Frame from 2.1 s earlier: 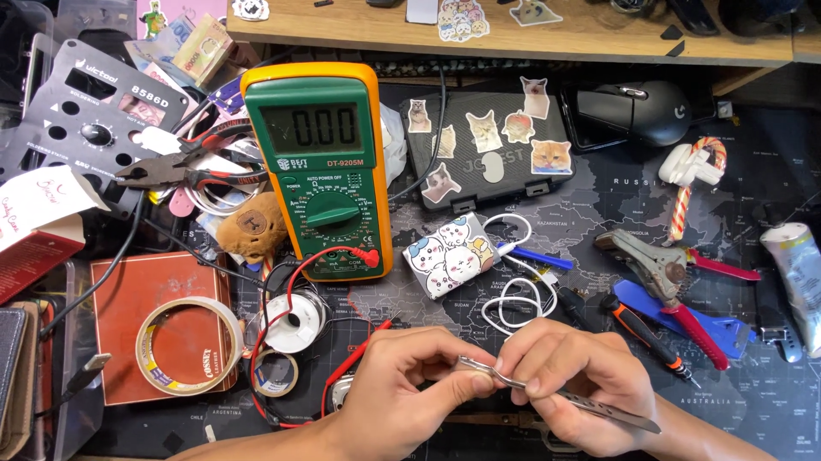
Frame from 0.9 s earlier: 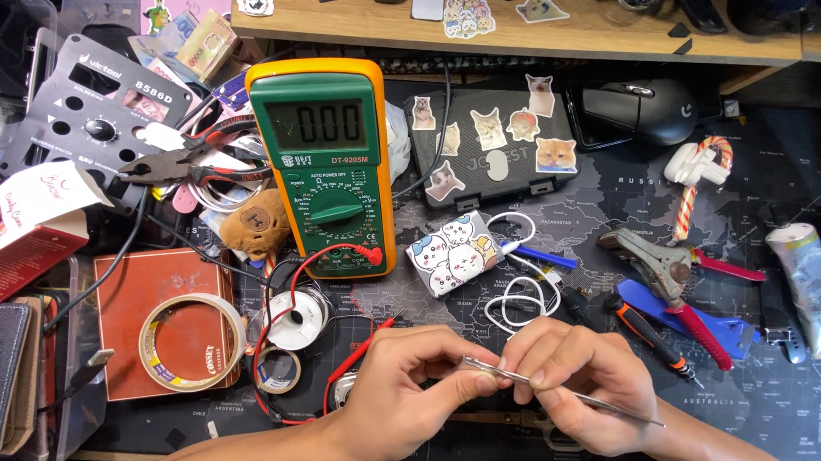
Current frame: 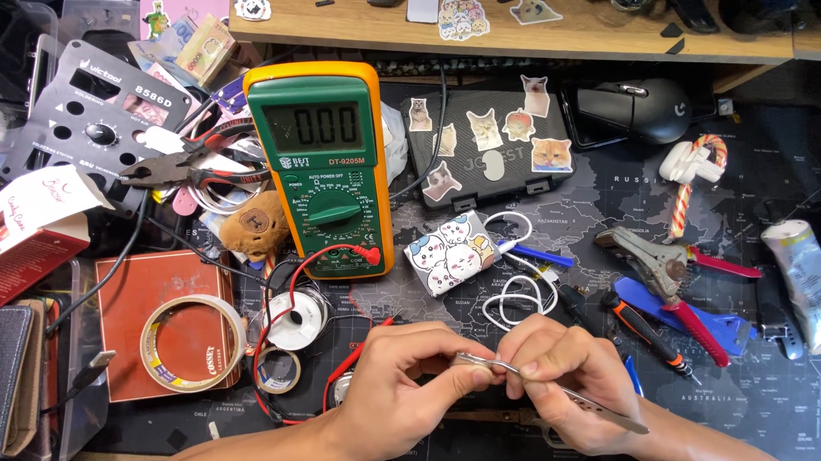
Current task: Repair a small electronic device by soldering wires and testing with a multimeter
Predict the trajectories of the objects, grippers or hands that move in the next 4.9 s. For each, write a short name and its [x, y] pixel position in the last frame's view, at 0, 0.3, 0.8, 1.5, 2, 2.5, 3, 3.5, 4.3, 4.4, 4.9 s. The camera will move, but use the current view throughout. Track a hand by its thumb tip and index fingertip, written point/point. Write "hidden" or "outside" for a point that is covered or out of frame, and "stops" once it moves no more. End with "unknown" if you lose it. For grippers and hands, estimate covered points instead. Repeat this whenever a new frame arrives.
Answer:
curved metal tweezers: [571, 396] [567, 405] [561, 412] [564, 409] [561, 408] [557, 411] [557, 413] [550, 413] [550, 417] stops
right hand: [536, 380]/[530, 377] [535, 383]/[532, 379] [530, 392]/[530, 385] [535, 393]/[531, 384] [530, 391]/[525, 382] [525, 390]/[522, 386] [528, 395]/[523, 389] [529, 409]/[527, 401] [522, 403]/[522, 400] [519, 399]/[519, 397] [529, 414]/[527, 406]

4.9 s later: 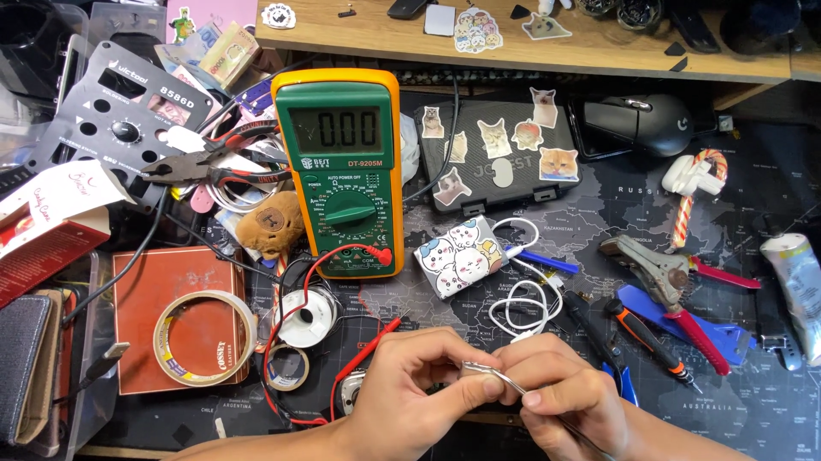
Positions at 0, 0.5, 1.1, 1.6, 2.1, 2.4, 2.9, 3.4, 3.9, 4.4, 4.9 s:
curved metal tweezers: [559, 419] [554, 416] [557, 397] [558, 392] [564, 390] [566, 387] [561, 386] [561, 385] [560, 383] [558, 374] [558, 374]
small silver battery: [477, 369] [480, 371] [487, 387] [498, 387] [491, 376] [489, 373] [488, 378] [490, 375] [487, 373] stops
left hand: [498, 383]/[497, 369] [499, 381]/[497, 371] [489, 381]/[498, 367] [482, 400]/[498, 383] [490, 395]/[497, 392] [488, 396]/[498, 389] [486, 397]/[497, 396] [486, 397]/[499, 390] [489, 396]/[498, 388] [486, 397]/[500, 387] [489, 396]/[501, 381]
right hand: [536, 413]/[535, 405] [529, 407]/[530, 400] [519, 390]/[514, 372] [503, 399]/[503, 381] [495, 400]/[505, 391] [499, 403]/[504, 388] [497, 405]/[504, 390] [496, 404]/[505, 391] [496, 403]/[506, 391] [500, 403]/[505, 387] [494, 396]/[505, 385]

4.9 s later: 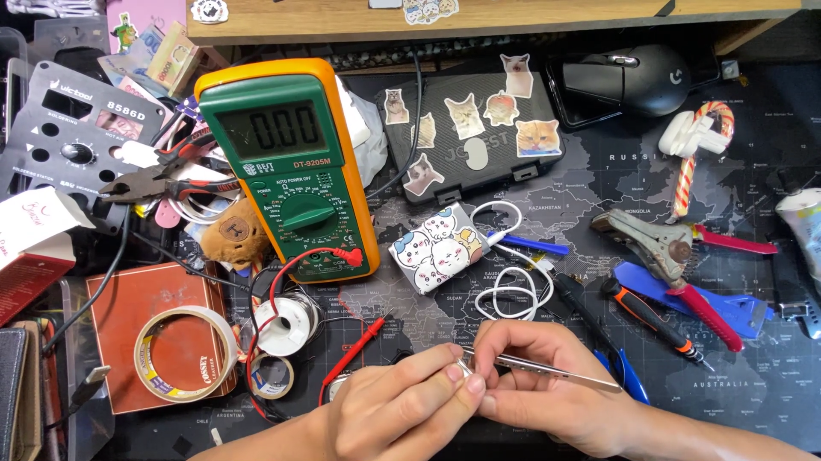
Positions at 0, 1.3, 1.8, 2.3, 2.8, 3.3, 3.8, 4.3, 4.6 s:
curved metal tweezers: [541, 369] [549, 379] [548, 387] [550, 391] [552, 382] [551, 384] [647, 327] [533, 321] [479, 319]
small silver battery: [464, 368] [462, 373] [463, 370] [464, 372] [460, 372] [462, 371] [438, 341] [395, 333] [396, 379]
left hand: [460, 402]/[473, 384] [480, 380]/[475, 357] [489, 394]/[479, 361] [485, 384]/[477, 358] [490, 399]/[479, 372] [487, 401]/[475, 376] [461, 349]/[461, 344] [420, 342]/[416, 344] [410, 397]/[400, 377]
right hand: [474, 397]/[487, 383] [494, 385]/[486, 363] [491, 378]/[484, 361] [485, 369]/[482, 362] [484, 370]/[480, 371] [486, 367]/[481, 368] [582, 283]/[574, 261] [528, 327]/[552, 315] [480, 339]/[470, 306]

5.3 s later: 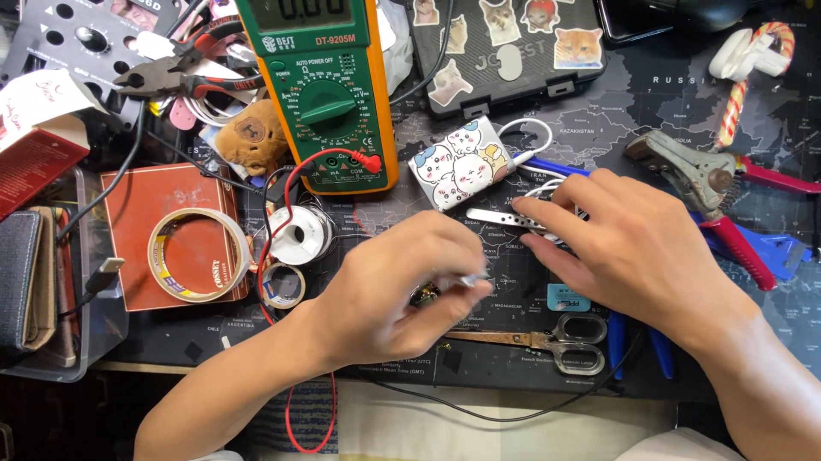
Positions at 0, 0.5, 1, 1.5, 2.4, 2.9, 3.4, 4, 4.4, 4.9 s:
small silver battery: [467, 279] [480, 284] [491, 288] [496, 297] [519, 343] [506, 304] [514, 298] [505, 304] stops
left hand: [480, 286]/[474, 273] [477, 276]/[492, 275] [494, 296]/[498, 278] [508, 316]/[497, 285] [501, 362]/[508, 324] [502, 312]/[526, 277] [519, 304]/[518, 302] [509, 309]/[498, 304] stops
right hand: [526, 232]/[525, 207] [526, 260]/[522, 252] [535, 263]/[525, 249] [519, 305]/[519, 288] [586, 332]/[579, 306] outside unknown

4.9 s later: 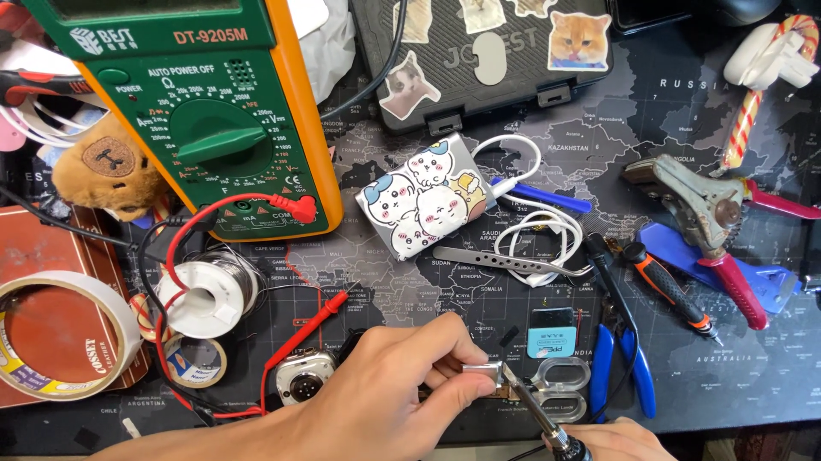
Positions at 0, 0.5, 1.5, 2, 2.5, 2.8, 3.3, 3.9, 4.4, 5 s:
small silver battery: [484, 373] [483, 374] [486, 377] [485, 376] [484, 381] [484, 382] [485, 381] [494, 401] [440, 329] [394, 270]
black-handled soldering iron: [559, 438] [561, 436] [564, 437] [563, 438] [562, 438] [562, 438] [562, 436] [612, 438] [678, 450] [667, 436]
left hand: [488, 380]/[472, 371] [486, 378]/[472, 370] [484, 375]/[478, 366] [483, 372]/[477, 369] [480, 377]/[474, 371] [480, 376]/[474, 372] [483, 378]/[476, 372] [486, 404]/[501, 394] [419, 335]/[415, 338] [377, 278]/[351, 279]
right hand: [569, 452]/[540, 433] [579, 444]/[559, 421] [581, 450]/[551, 431] unknown

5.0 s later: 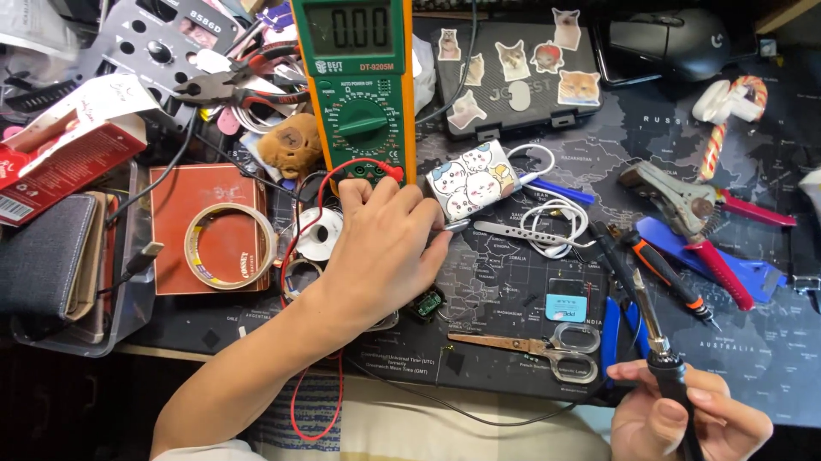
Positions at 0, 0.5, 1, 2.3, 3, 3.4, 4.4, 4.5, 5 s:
black-handled soldering iron: [668, 374] [673, 374] hidden [672, 388] [611, 270] [564, 271] [548, 322] [544, 317] [536, 309]
left hand: [445, 229]/[427, 228] [434, 238]/[418, 213] [320, 349]/[318, 337] [407, 273]/[402, 231] [429, 269]/[422, 252] [421, 244]/[420, 251] [420, 229]/[422, 236] [421, 228]/[421, 237] [431, 222]/[412, 244]

